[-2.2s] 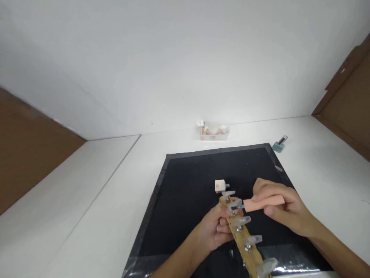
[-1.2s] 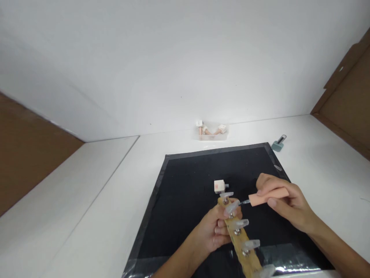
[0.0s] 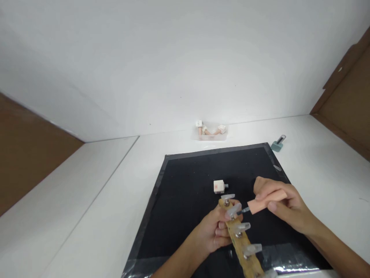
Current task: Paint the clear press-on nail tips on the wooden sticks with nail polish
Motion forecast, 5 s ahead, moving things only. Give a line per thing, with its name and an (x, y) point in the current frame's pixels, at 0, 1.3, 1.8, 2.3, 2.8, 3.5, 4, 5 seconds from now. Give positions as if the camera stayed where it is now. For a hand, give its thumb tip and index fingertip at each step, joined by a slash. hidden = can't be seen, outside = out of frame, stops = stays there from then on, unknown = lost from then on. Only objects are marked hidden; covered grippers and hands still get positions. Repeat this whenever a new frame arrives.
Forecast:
wooden holder with clear nail tips: (241, 243) (242, 226) (243, 227) (244, 227) (242, 230) (245, 233) stops
peach nail polish brush cap: (266, 201) (261, 197) (257, 199) (257, 200) (257, 200) (256, 201) (255, 200) (266, 193)
left hand: (233, 217)/(229, 214) (241, 217)/(232, 212) (239, 216)/(230, 212) (239, 215)/(233, 214) (236, 217)/(232, 214) (237, 219)/(233, 216) (236, 219)/(231, 216) (238, 224)/(233, 219)
right hand: (268, 202)/(257, 203) (259, 196)/(254, 201) (254, 195)/(248, 204) (252, 195)/(247, 206) (255, 194)/(247, 204) (252, 192)/(252, 212) (253, 200)/(247, 204) (269, 199)/(261, 193)

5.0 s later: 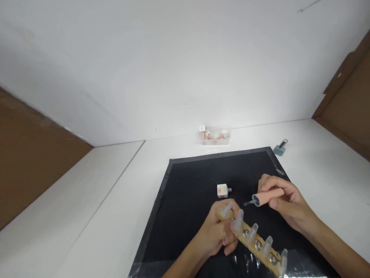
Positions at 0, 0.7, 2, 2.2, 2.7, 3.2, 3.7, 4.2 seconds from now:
right hand: (269, 201)/(263, 196) (270, 201)/(263, 203) (261, 193)/(261, 204) (264, 189)/(263, 198) (267, 198)/(266, 207) (262, 198)/(262, 208) (262, 193)/(263, 207) (264, 194)/(265, 205)

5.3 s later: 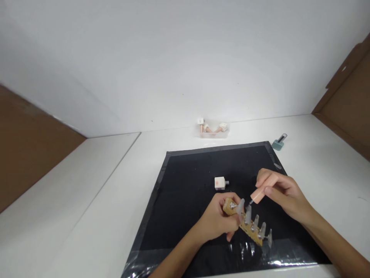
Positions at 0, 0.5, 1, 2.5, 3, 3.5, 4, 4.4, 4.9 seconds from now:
wooden holder with clear nail tips: (245, 224) (245, 224) (245, 224) (246, 225) (245, 227) (243, 230) (246, 234) stops
peach nail polish brush cap: (264, 189) (265, 191) (270, 194) (268, 194) (270, 191) (269, 196) (267, 192) (266, 194) (265, 188)
left hand: (240, 221)/(239, 215) (244, 222)/(238, 216) (244, 217)/(235, 212) (242, 211)/(235, 210) (241, 211)/(234, 212) (239, 215)/(233, 215) (241, 222)/(236, 217) (243, 227)/(237, 220) (245, 232)/(239, 224)
right hand: (264, 190)/(262, 200) (266, 190)/(261, 199) (273, 196)/(265, 197) (271, 198)/(260, 196) (271, 194)/(261, 195) (272, 198)/(261, 196) (265, 192)/(262, 197) (266, 193)/(261, 199) (265, 186)/(262, 194)

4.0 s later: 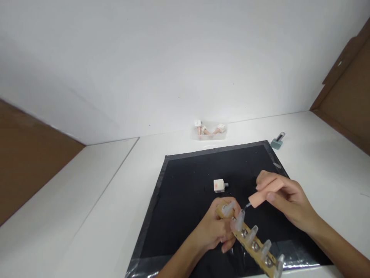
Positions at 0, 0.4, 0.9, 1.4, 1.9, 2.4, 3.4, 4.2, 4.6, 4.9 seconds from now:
wooden holder with clear nail tips: (245, 239) (246, 240) (247, 241) (247, 241) (246, 241) (245, 242) (268, 222) (262, 218) stops
peach nail polish brush cap: (265, 193) (265, 196) (264, 189) (264, 191) (265, 194) (266, 196) (273, 167) (269, 170) (262, 171) (259, 174)
left hand: (241, 226)/(235, 220) (242, 231)/(237, 224) (244, 237)/(239, 227) (247, 238)/(238, 228) (242, 236)/(238, 226) (240, 227)/(235, 223) (266, 223)/(253, 212) (225, 213)/(229, 206) (219, 191)/(223, 184) (219, 192)/(225, 181)
right hand: (264, 193)/(260, 199) (265, 194)/(259, 201) (264, 186)/(261, 195) (265, 190)/(261, 197) (266, 193)/(259, 197) (268, 195)/(261, 199) (271, 163)/(268, 169) (267, 165)/(263, 175) (259, 168)/(256, 178) (256, 174)/(252, 181)

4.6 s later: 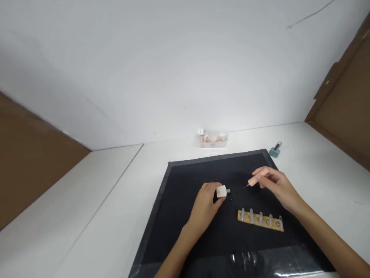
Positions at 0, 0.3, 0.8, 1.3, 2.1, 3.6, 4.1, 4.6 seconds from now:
peach nail polish brush cap: (258, 177) (255, 179) (253, 190) (251, 210) (246, 206) (265, 180) (269, 175) (275, 173)
white square nail polish bottle: (221, 192) (223, 191) (212, 186) (216, 184) (219, 186) (224, 194) stops
left hand: (220, 196)/(224, 189) (220, 196)/(226, 186) (215, 188)/(212, 181) (212, 185)/(217, 178) (216, 188)/(219, 179) (224, 202)/(224, 191) (218, 209)/(222, 188) (237, 231)/(240, 216)
right hand: (255, 174)/(253, 183) (253, 179)/(249, 185) (252, 190)/(246, 192) (253, 211)/(240, 203) (248, 210)/(235, 204) (269, 178)/(259, 175) (273, 174)/(265, 172) (278, 172)/(271, 169)

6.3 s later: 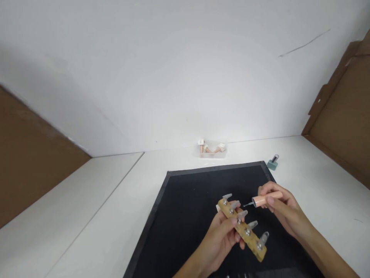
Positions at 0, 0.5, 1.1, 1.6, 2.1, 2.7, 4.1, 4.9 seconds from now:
wooden holder with clear nail tips: (241, 227) (235, 223) (233, 220) (233, 218) (232, 216) (233, 216) (236, 221) (237, 221)
peach nail polish brush cap: (267, 198) (259, 206) (257, 205) (259, 202) (261, 201) (256, 208) (259, 207) (258, 212)
left hand: (238, 217)/(239, 209) (237, 219)/(234, 216) (236, 219)/(234, 217) (237, 218)/(234, 216) (238, 217)/(233, 217) (239, 219)/(234, 218) (241, 216)/(237, 215) (240, 215)/(237, 212)
right hand: (266, 196)/(263, 201) (257, 205)/(255, 207) (254, 207)/(252, 208) (256, 203)/(255, 206) (257, 202)/(255, 205) (253, 208)/(252, 214) (253, 208)/(252, 212) (254, 216)/(252, 217)

